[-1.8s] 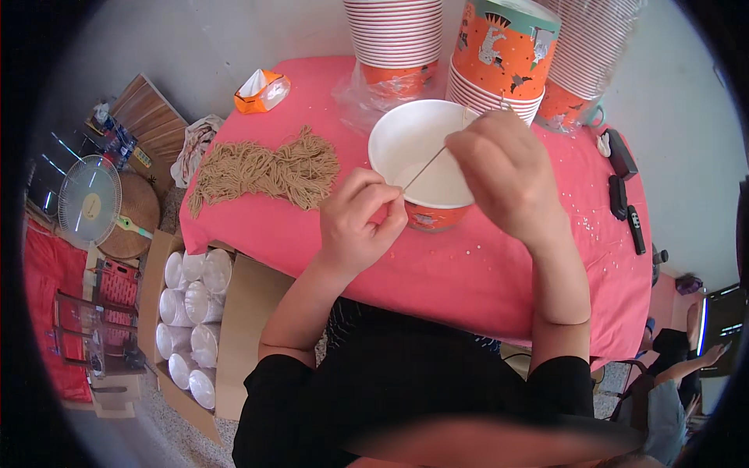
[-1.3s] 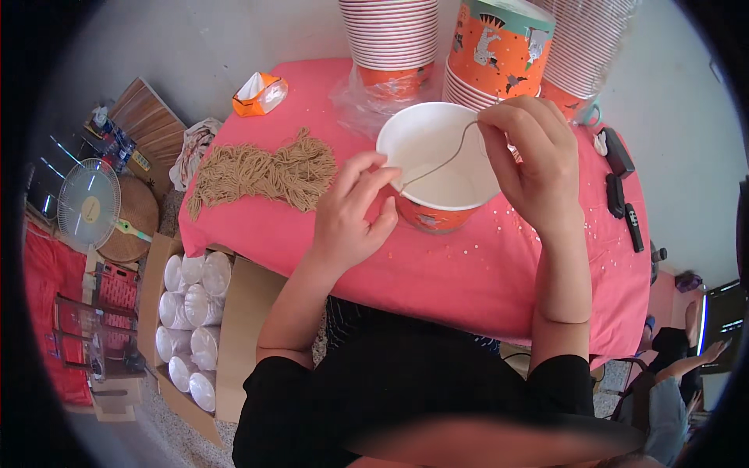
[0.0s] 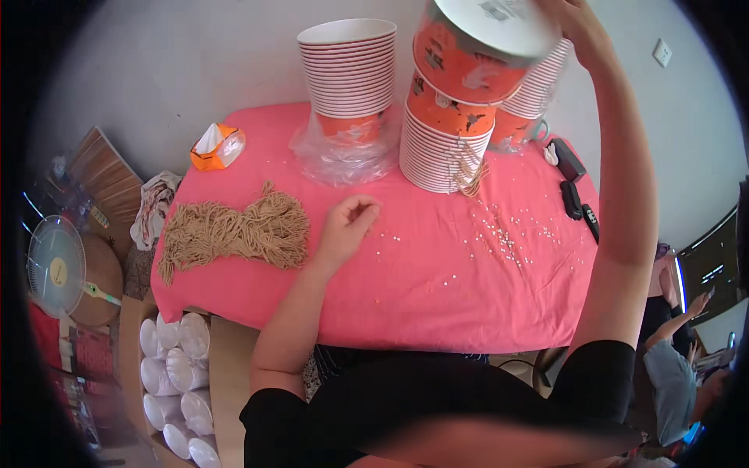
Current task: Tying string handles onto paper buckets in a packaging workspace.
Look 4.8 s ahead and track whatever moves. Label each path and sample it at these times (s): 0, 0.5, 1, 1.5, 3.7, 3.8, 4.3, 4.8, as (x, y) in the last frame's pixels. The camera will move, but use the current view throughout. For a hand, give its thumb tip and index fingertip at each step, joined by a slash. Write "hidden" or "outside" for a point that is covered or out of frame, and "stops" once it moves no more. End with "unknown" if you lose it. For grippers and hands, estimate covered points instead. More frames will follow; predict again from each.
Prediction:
orange and green paper bucket: (482, 44) (458, 76) (459, 82) stops
orange and green paper bucket: (346, 33) (346, 33) (346, 33) (340, 33) (372, 210) (375, 210) (381, 210) (385, 210)
left hand: (375, 208)/(378, 207) (384, 219)/(382, 215) (387, 223)/(386, 218) (392, 225)/(391, 221) (303, 178)/(328, 171) (306, 177)/(329, 171) (311, 179)/(330, 172) (322, 181)/(338, 167)
right hand: outside (494, 41)/(500, 59) (464, 3)/(470, 3) (360, 32)/(362, 33) outside/(454, 3) (441, 22)/(444, 23) (435, 33)/(433, 35) (477, 13)/(478, 5)

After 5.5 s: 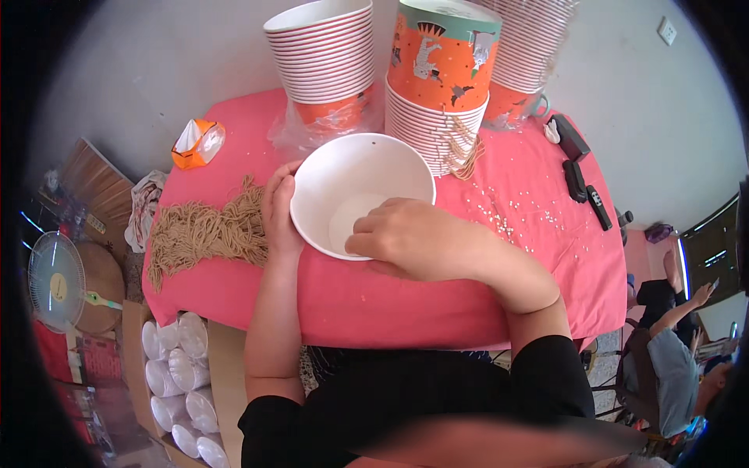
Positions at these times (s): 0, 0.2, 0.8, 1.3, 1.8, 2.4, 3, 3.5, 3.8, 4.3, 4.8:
left hand: (287, 177)/(304, 164) (277, 176)/(287, 167) (279, 206)/(275, 200) (273, 206)/(269, 205) (267, 210)/(265, 212) (270, 206)/(265, 205) (270, 202)/(265, 198) (275, 209)/(270, 208) (269, 202)/(263, 201) (267, 201)/(264, 192) (278, 185)/(279, 177)
right hand: (373, 265)/(367, 249) (386, 245)/(387, 237) (387, 245)/(387, 225) (386, 247)/(386, 226) (386, 247)/(385, 227) (378, 250)/(378, 239) stops

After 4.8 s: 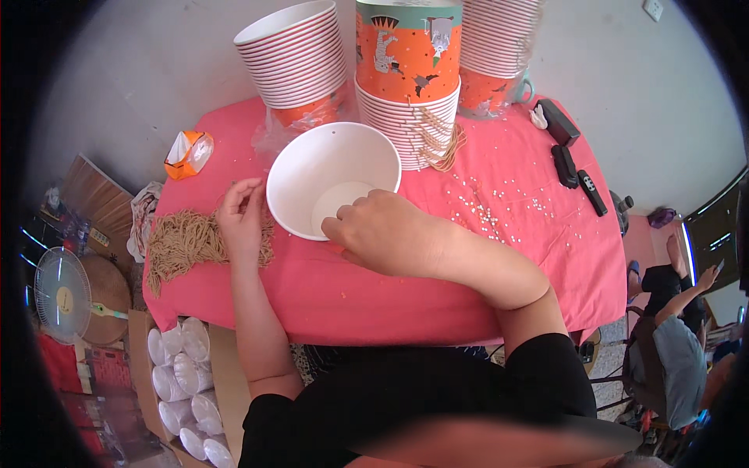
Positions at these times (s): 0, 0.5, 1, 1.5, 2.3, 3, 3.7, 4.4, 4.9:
orange and green paper bucket: (334, 184) (334, 183) (335, 184) (335, 184) (335, 184) (337, 191) (348, 193) (373, 200) (367, 197)
brown twine string: hidden (257, 189) (277, 249) (306, 298) (308, 252) (324, 245) (332, 238) (337, 246) (341, 209)
left hand: (261, 188)/(261, 180) (258, 185)/(256, 175) (269, 245)/(252, 226) (303, 293)/(266, 247) (312, 255)/(308, 252) (332, 244)/(324, 249) (330, 247)/(323, 251) (341, 254)/(327, 244) (315, 249)/(309, 242)
right hand: (350, 249)/(351, 231) (350, 249)/(350, 229) (326, 278)/(312, 251) (326, 306)/(298, 292) (353, 221)/(347, 208) (357, 239)/(347, 229) (347, 243)/(333, 231) (362, 223)/(361, 220) (390, 163)/(388, 157)

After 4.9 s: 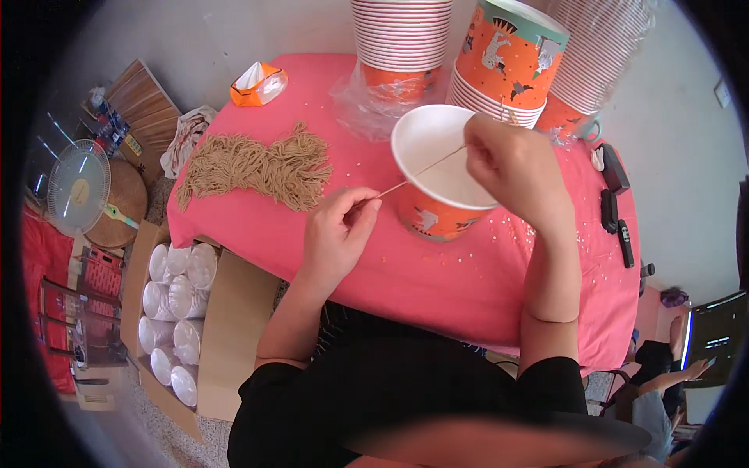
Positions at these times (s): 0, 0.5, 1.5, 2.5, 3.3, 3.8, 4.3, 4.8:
orange and green paper bucket: (448, 170) (457, 185) (423, 169) (416, 176) stops
brown twine string: (419, 173) (456, 168) (485, 168) (426, 210) (400, 215) (409, 202) (406, 194) (418, 188)
left hand: (376, 203)/(373, 196) (417, 217)/(415, 185) (384, 206)/(390, 176) (360, 210)/(365, 199) (366, 192)/(371, 185) (405, 224)/(408, 215) (395, 212)/(400, 209) (385, 214)/(390, 205)
right hand: (480, 146)/(480, 141) (505, 132)/(505, 130) (684, 140)/(676, 127) (447, 220)/(457, 212) (449, 189)/(446, 184) (425, 190)/(425, 184) (430, 194)/(423, 183) (441, 184)/(445, 176)

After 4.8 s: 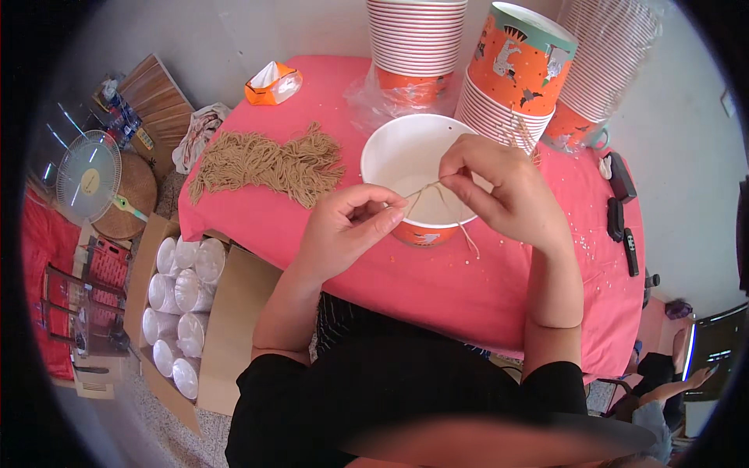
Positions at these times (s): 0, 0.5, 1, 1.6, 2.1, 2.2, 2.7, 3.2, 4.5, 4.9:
brown twine string: (428, 188) (416, 216) (420, 218) (417, 218) (417, 223) (417, 223) (404, 218) (395, 205) (393, 203) (398, 196)
left hand: (396, 213)/(401, 205) (392, 207)/(396, 204) (402, 214)/(405, 210) (406, 218)/(404, 217) (402, 214)/(402, 206) (403, 212)/(403, 204) (383, 198)/(382, 194) stops
right hand: (451, 185)/(455, 177) (435, 215)/(441, 209) (423, 205)/(431, 201) (421, 208)/(427, 204) (418, 208)/(421, 208) (417, 209)/(422, 211) (407, 204)/(417, 201) (405, 200)/(398, 187) (403, 205)/(403, 192) (409, 191)/(410, 185)

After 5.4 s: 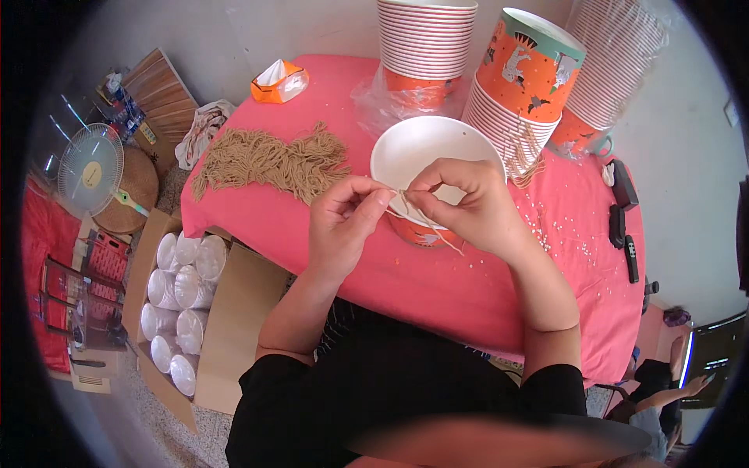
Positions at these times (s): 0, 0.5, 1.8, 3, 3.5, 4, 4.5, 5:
brown twine string: (406, 201) (404, 201) (413, 206) (415, 209) (418, 217) (417, 216) (420, 214) (424, 212)
left hand: (382, 196)/(388, 193) (386, 198)/(392, 195) (401, 206)/(406, 192) (399, 204)/(400, 196) (405, 210)/(404, 198) (400, 208)/(400, 204) (402, 206)/(402, 189) (411, 210)/(410, 197)
right hand: (416, 197)/(422, 196) (416, 208)/(421, 205) (424, 206)/(434, 204) (425, 204)/(433, 201) (424, 205)/(432, 203) (422, 207)/(429, 202) (427, 202)/(433, 202) (432, 199)/(437, 199)

